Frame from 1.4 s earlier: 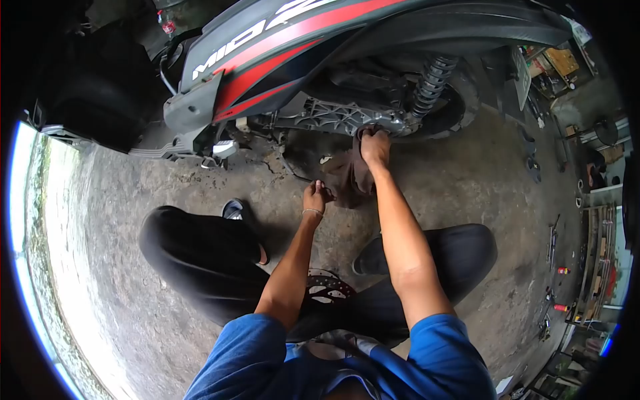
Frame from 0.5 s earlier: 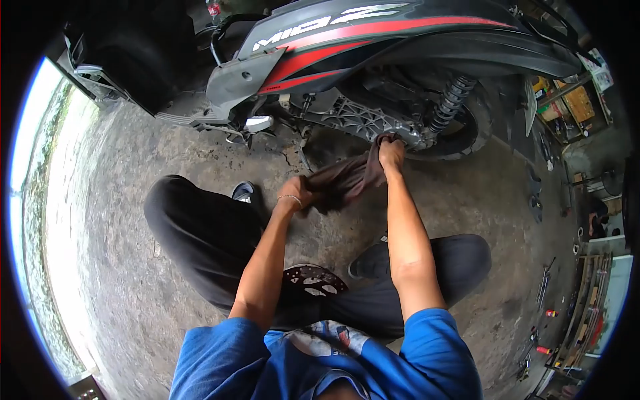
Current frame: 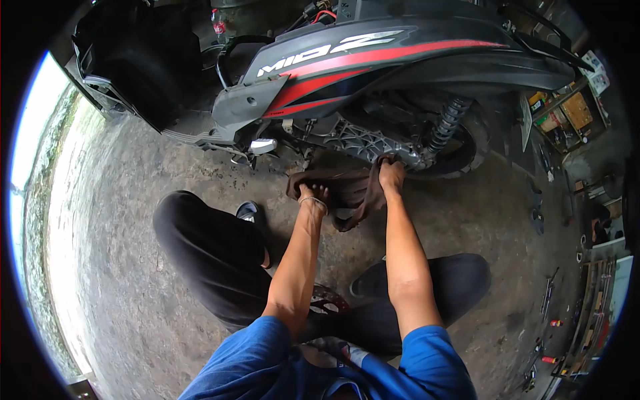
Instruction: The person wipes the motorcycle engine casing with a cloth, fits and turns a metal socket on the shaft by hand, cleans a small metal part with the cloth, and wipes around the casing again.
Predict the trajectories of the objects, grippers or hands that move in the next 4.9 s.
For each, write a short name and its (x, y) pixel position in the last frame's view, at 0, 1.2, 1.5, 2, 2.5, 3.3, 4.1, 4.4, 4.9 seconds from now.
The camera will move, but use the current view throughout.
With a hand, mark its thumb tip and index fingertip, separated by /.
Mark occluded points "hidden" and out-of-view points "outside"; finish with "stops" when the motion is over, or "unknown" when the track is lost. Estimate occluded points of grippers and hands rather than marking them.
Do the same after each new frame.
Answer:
brown cloth rag: (350, 190) (343, 171) (347, 172) (333, 165) (345, 170) (341, 173) (339, 178) (337, 182) (312, 189)
left hand: (302, 179)/(308, 184) (314, 128)/(307, 130) (310, 129)/(310, 126) (334, 125)/(328, 126) (308, 132)/(306, 134) (312, 130)/(306, 137) stops
right hand: (387, 159)/(387, 166) (384, 162)/(386, 169) (393, 163)/(379, 162) (392, 164)/(392, 167) (391, 162)/(379, 165) (388, 172)/(385, 176) (385, 184)/(387, 188) (381, 189)/(381, 191) (399, 189)/(400, 189)

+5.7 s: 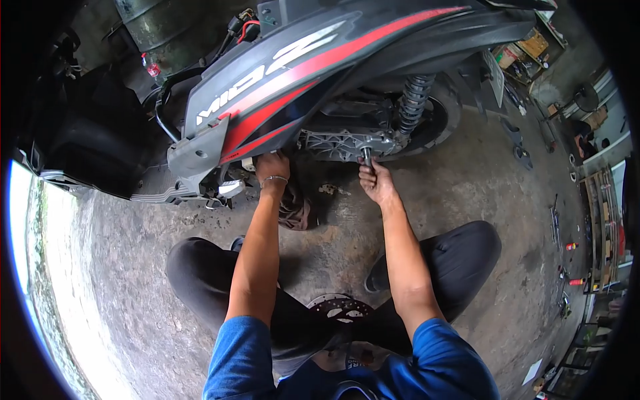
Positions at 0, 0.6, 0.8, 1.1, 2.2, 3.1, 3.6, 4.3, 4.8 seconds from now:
right hand: (368, 156)/(360, 160) (365, 154)/(367, 155) (370, 150)/(363, 153) (368, 153)/(361, 156) (371, 151)/(369, 158) (374, 157)/(362, 160) (370, 155)/(361, 160) (364, 160)/(371, 154) (365, 163)/(370, 159)

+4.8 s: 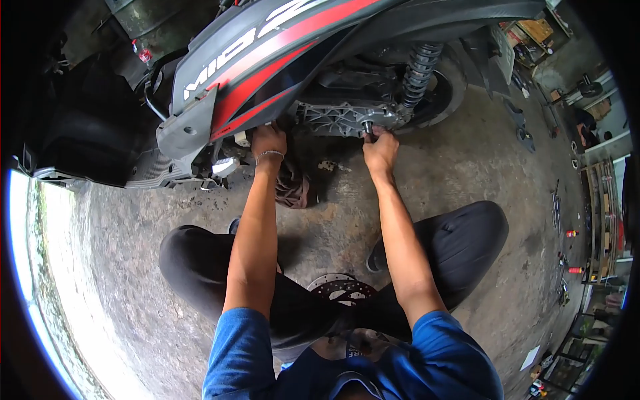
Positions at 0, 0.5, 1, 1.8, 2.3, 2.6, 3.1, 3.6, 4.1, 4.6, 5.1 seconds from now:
right hand: (366, 138)/(372, 133) (366, 138)/(360, 135) (373, 135)/(362, 135) (363, 129)/(359, 133) (361, 132)/(369, 133) (362, 133)/(371, 133) (376, 135)/(360, 137) (381, 161)/(366, 165) (375, 160)/(368, 164) (376, 162)/(375, 167) (362, 134)/(372, 135)

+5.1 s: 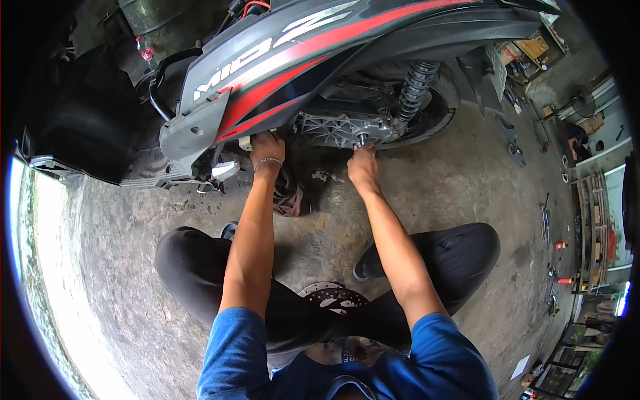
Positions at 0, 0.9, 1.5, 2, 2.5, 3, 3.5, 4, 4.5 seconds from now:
steel drive shaft: (362, 142) (363, 143) (365, 147) (365, 155) (364, 147) (365, 152) stops
right hand: (357, 146)/(367, 147) (364, 146)/(358, 151) (367, 152)/(365, 159) (362, 137)/(359, 143) (361, 153)/(358, 158) (362, 168)/(360, 168) (371, 176)/(371, 176) (365, 152)/(363, 154) (371, 154)/(360, 153)

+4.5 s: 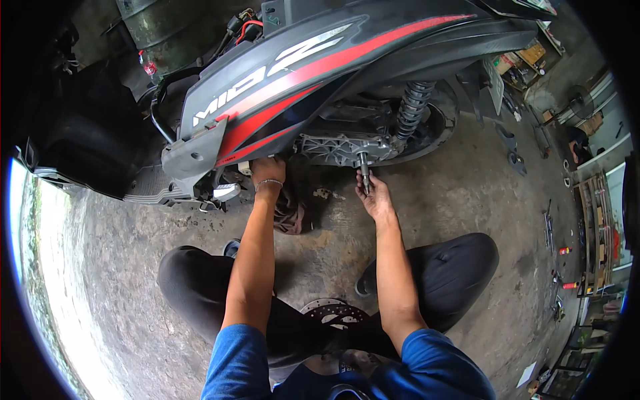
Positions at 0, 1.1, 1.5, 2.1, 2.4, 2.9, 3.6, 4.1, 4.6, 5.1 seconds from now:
steel drive shaft: (365, 172) (362, 162) (365, 171) (363, 158) (363, 160) (364, 172) (363, 160) (364, 170) (361, 159) (363, 163)
right hand: (371, 172)/(360, 172) (364, 164)/(359, 175) (367, 171)/(361, 178) (347, 170)/(368, 161) (351, 170)/(357, 173) (359, 198)/(361, 198) (352, 167)/(361, 168) (368, 170)/(362, 173) (335, 176)/(334, 177) (369, 165)/(368, 172)

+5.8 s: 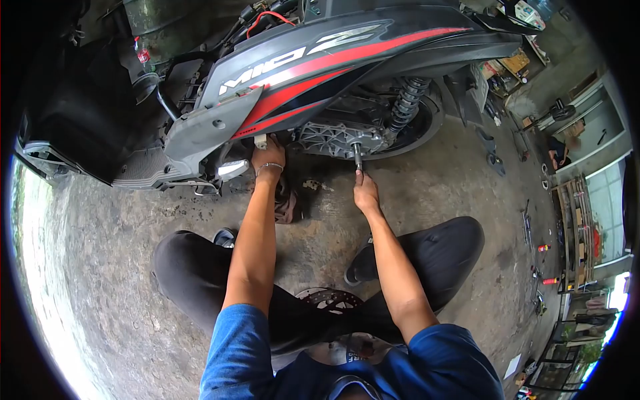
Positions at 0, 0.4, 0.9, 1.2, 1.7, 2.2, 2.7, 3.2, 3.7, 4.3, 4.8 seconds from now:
brown cloth rag: (287, 203) (286, 203) (275, 197) (292, 214) (360, 186) (347, 175) (360, 197) (357, 180) (354, 180) (362, 187) (366, 181)
left hand: (274, 137)/(267, 141) (274, 137)/(266, 144) (235, 165)/(242, 159) (300, 209)/(304, 206) (361, 175)/(364, 179) (361, 182)/(355, 188) (350, 182)/(358, 178) (366, 170)/(363, 176) (362, 174)/(354, 175) (356, 181)/(361, 175) (363, 174)/(368, 168)
right hand: (357, 173)/(357, 178) (359, 198)/(361, 201) (411, 155)/(405, 151) (416, 160)/(412, 150) (441, 154)/(438, 144) (417, 144)/(411, 138) (428, 154)/(424, 146) (420, 155)/(416, 149) (427, 155)/(424, 150) (427, 158)/(423, 153) (419, 158)/(415, 152)

